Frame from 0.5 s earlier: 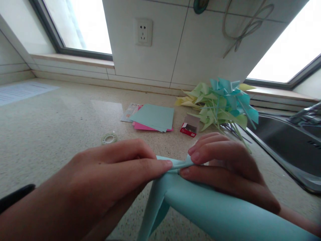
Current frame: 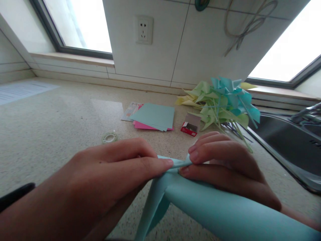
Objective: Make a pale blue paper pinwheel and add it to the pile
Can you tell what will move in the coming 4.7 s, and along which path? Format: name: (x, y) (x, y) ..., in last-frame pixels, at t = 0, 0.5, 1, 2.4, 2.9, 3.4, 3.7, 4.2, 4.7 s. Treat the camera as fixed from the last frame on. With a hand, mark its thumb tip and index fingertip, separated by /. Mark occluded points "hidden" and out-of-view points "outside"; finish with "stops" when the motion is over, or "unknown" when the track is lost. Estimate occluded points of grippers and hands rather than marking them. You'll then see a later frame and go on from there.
pale blue paper pinwheel: (176, 181) (175, 183) (175, 183) (181, 188) (179, 182) (179, 166) (170, 138) (172, 131) (170, 129)
right hand: (195, 177)/(182, 170) (203, 179)/(182, 176) (197, 177)/(181, 180) (211, 197)/(199, 200) (201, 186)/(187, 185) (198, 160)/(186, 159) (184, 144)/(190, 132) (190, 126)/(194, 121) (186, 126)/(188, 126)

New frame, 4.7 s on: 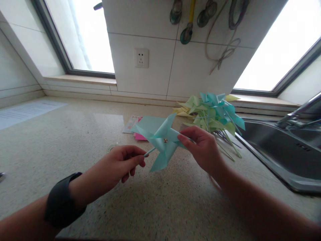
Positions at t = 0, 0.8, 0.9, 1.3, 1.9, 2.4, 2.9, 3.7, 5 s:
pale blue paper pinwheel: (165, 140) (153, 125) (151, 122) (144, 114) (157, 108) (160, 105) (160, 104) (161, 109) (181, 91)
left hand: (147, 156)/(148, 157) (146, 147)/(147, 149) (147, 147)/(148, 147) (150, 145)/(150, 142) (155, 165)/(159, 156) (152, 171)/(158, 171) stops
right hand: (178, 137)/(180, 137) (196, 123)/(187, 131) (185, 129)/(182, 138) (153, 167)/(152, 168) (159, 154)/(160, 158) (163, 148)/(167, 152) (164, 148)/(167, 151) (165, 145)/(166, 149) (178, 133)/(177, 138)

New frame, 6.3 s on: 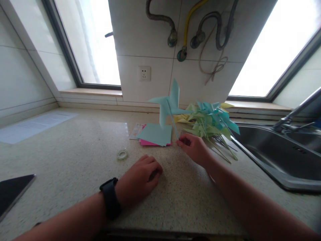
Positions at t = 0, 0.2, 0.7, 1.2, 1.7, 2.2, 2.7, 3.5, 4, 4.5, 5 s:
pale blue paper pinwheel: (170, 106) (169, 107) (169, 107) (170, 106) (173, 104) (177, 101) (172, 105) (168, 106) (162, 110) (161, 109) (203, 87)
left hand: (158, 175)/(163, 176) (159, 178)/(163, 178) (162, 185)/(162, 186) (163, 187)/(161, 188) (162, 187)/(162, 188) (162, 187)/(162, 188) (161, 185)/(161, 187) (159, 185)/(160, 185) (159, 186)/(160, 185) (159, 186)/(161, 186) (156, 186)/(161, 186)
right hand: (177, 142)/(179, 145) (177, 142)/(179, 145) (177, 141)/(178, 143) (178, 141)/(179, 142) (180, 140)/(181, 140) (183, 137)/(184, 138) (181, 140)/(178, 141) (179, 142)/(178, 144) (179, 143)/(180, 143) (180, 142)/(180, 143) (206, 125)/(203, 126)

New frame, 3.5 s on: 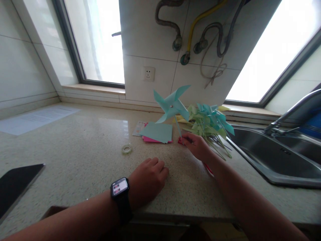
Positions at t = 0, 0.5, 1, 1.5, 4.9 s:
pale blue paper pinwheel: (172, 106) (165, 109) (165, 108) (205, 90) (214, 115)
right hand: (181, 139)/(180, 142) (180, 140)/(181, 141) (182, 139)/(182, 140) (205, 125)/(203, 126) (209, 131)/(209, 131)

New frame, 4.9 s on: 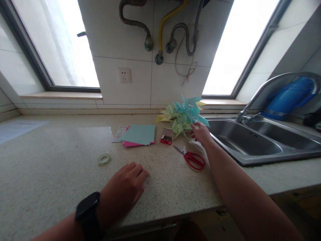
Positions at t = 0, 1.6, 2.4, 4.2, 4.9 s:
pale blue paper pinwheel: (191, 110) (188, 112) (199, 114) stops
right hand: (189, 126)/(190, 125) (194, 121)/(192, 122) (214, 150)/(213, 154) unknown

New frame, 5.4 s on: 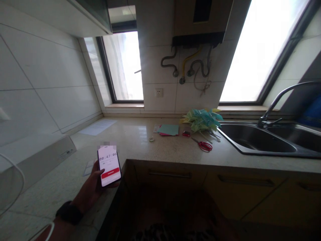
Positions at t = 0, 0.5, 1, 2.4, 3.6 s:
black smartphone: (109, 165) (110, 166) (109, 165) (112, 172) (109, 178)
left hand: (109, 169)/(106, 157) (109, 170)/(106, 157) (110, 171)/(106, 157) (109, 168)/(110, 162) (108, 167)/(112, 166)

